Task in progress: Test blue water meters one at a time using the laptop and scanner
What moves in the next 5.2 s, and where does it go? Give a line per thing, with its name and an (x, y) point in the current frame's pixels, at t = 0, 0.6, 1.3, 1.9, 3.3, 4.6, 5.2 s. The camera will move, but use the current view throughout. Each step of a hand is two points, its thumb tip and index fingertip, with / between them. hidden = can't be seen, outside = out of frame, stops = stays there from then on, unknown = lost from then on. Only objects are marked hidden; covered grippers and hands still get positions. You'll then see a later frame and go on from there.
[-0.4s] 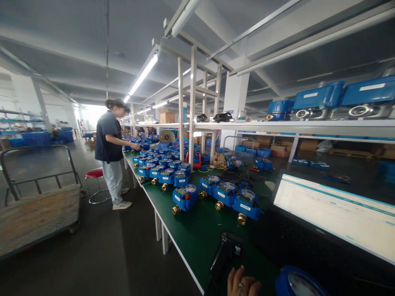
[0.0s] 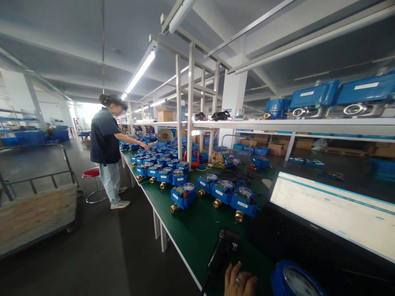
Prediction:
left hand: (249, 278)/(253, 279) outside/(254, 278) (254, 295)/(252, 275) (250, 293)/(250, 273) (252, 295)/(253, 292) outside outside

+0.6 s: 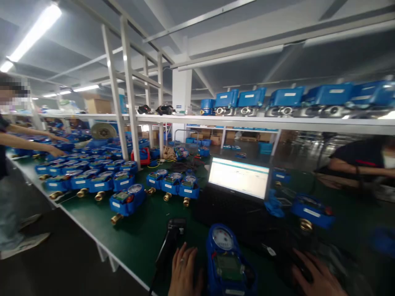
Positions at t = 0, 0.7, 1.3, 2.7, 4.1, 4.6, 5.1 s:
left hand: (197, 268)/(197, 250) (197, 265)/(196, 248) (195, 264)/(195, 248) (195, 266)/(197, 262) (197, 273)/(200, 277) (197, 269)/(199, 272) (197, 272)/(200, 276)
right hand: (298, 269)/(292, 267) (298, 264)/(295, 250) (297, 264)/(294, 250) (296, 264)/(292, 249) stops

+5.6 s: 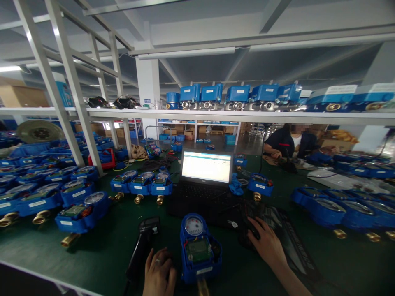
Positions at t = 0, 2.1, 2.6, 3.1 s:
black handheld barcode scanner: (144, 243) hidden hidden (143, 279)

